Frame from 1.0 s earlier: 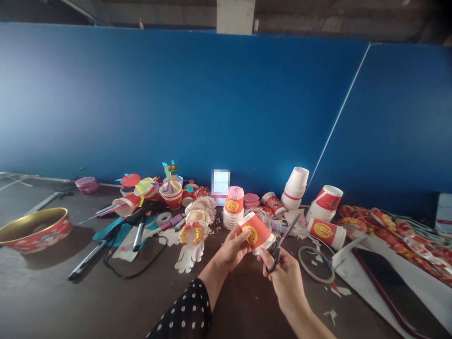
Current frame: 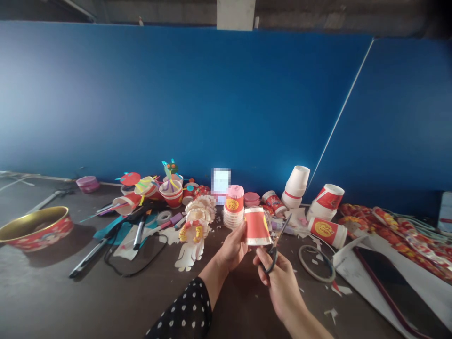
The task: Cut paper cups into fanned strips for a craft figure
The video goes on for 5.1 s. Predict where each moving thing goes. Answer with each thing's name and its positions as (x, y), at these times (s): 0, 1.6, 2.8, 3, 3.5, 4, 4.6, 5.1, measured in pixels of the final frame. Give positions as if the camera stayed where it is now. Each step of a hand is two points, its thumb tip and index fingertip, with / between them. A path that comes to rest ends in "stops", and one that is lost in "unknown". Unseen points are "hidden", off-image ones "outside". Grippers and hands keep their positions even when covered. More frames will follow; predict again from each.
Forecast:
red and white paper cup: (257, 227) (248, 219) (252, 222) stops
black-handled scissors: (275, 248) (261, 276) (266, 266) (266, 265) (267, 263) stops
left hand: (246, 220)/(259, 221) (245, 224)/(250, 220) (249, 230)/(255, 224) (250, 230)/(255, 223) (250, 230)/(255, 223) (251, 230)/(255, 223) (252, 231)/(256, 223) (254, 232)/(256, 218)
right hand: (259, 249)/(260, 259) (258, 282)/(253, 309) (260, 269)/(259, 294) (263, 268)/(263, 295) (264, 266)/(266, 295) (264, 267)/(267, 295) (265, 267)/(270, 295) (264, 266)/(266, 294)

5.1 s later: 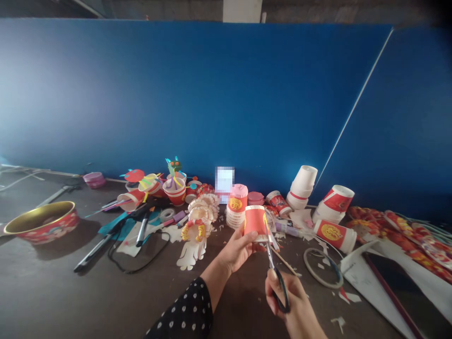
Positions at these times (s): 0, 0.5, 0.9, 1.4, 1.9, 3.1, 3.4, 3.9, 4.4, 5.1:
black-handled scissors: (273, 264) (275, 263) (274, 261) (277, 264) (277, 262) (278, 261) (278, 262) (272, 264) (261, 277) (264, 274)
left hand: (258, 233)/(260, 219) (259, 235)/(262, 220) (258, 235)/(263, 222) (265, 241)/(267, 228) (265, 240)/(267, 226) (265, 242)/(267, 227) (250, 223)/(268, 230) (246, 221)/(258, 218) (238, 214)/(253, 215) (248, 218)/(254, 216)
right hand: (268, 269)/(270, 298) (270, 267)/(272, 297) (269, 267)/(271, 296) (273, 265)/(271, 293) (272, 263)/(273, 290) (271, 263)/(274, 292) (274, 263)/(277, 291) (271, 267)/(264, 291) (258, 285)/(257, 311) (255, 279)/(261, 306)

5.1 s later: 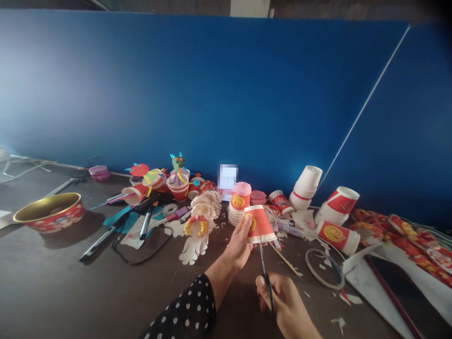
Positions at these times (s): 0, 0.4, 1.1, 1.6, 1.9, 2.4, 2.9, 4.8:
red and white paper cup: (259, 224) (260, 224) (258, 224) (263, 227) (265, 229) (266, 229) (272, 236) (262, 228)
black-handled scissors: (265, 272) (264, 271) (266, 270) (268, 267) (269, 267) (269, 267) (273, 263) (292, 263)
left hand: (251, 216)/(257, 214) (252, 217)/(257, 214) (250, 216)/(255, 211) (255, 219)/(260, 215) (257, 219)/(262, 216) (257, 220)/(263, 216) (265, 226)/(271, 222) (252, 218)/(257, 214)
right hand: (256, 277)/(262, 303) (255, 277)/(264, 304) (257, 275)/(271, 300) (259, 273)/(269, 299) (259, 271)/(269, 299) (260, 269)/(269, 298) (263, 264)/(270, 295) (281, 268)/(277, 284)

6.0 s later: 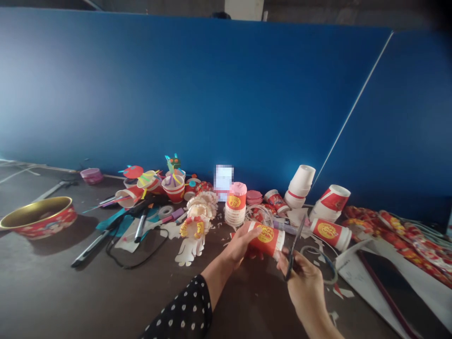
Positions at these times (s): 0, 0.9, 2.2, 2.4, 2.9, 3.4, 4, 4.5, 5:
red and white paper cup: (266, 239) (252, 219) (247, 217) (247, 217) (250, 219) (255, 223) stops
black-handled scissors: (292, 251) (272, 256) (270, 256) (270, 256) (273, 252) (276, 253) (278, 253) stops
left hand: (261, 228)/(265, 229) (246, 215)/(249, 214) (240, 212)/(244, 214) (239, 212)/(242, 213) (243, 213)/(247, 214) (250, 218)/(249, 210) (251, 218)/(250, 211) (252, 217)/(251, 213) (254, 219)/(252, 217)
right hand: (273, 256)/(276, 253) (262, 265)/(271, 291) (261, 267)/(276, 291) (261, 267)/(276, 293) (264, 263)/(275, 286) (268, 259)/(282, 279) (270, 258)/(284, 279) (271, 257)/(285, 282) (273, 258)/(285, 277)

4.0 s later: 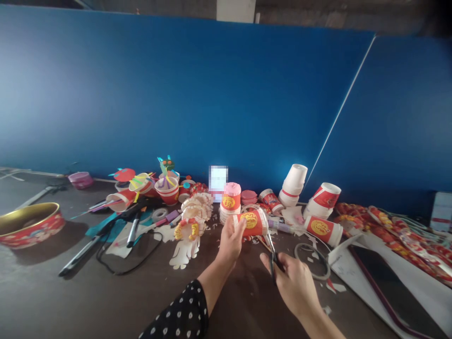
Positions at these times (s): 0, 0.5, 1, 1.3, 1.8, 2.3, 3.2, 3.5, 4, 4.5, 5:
left hand: (245, 218)/(245, 211) (247, 217)/(245, 213) (248, 219)/(247, 217) (248, 219)/(247, 218) (247, 219)/(247, 217) (249, 220)/(247, 219) (251, 221)/(250, 219) (251, 221)/(249, 217) (250, 220)/(247, 214) (248, 221)/(243, 211) (247, 220)/(242, 209)

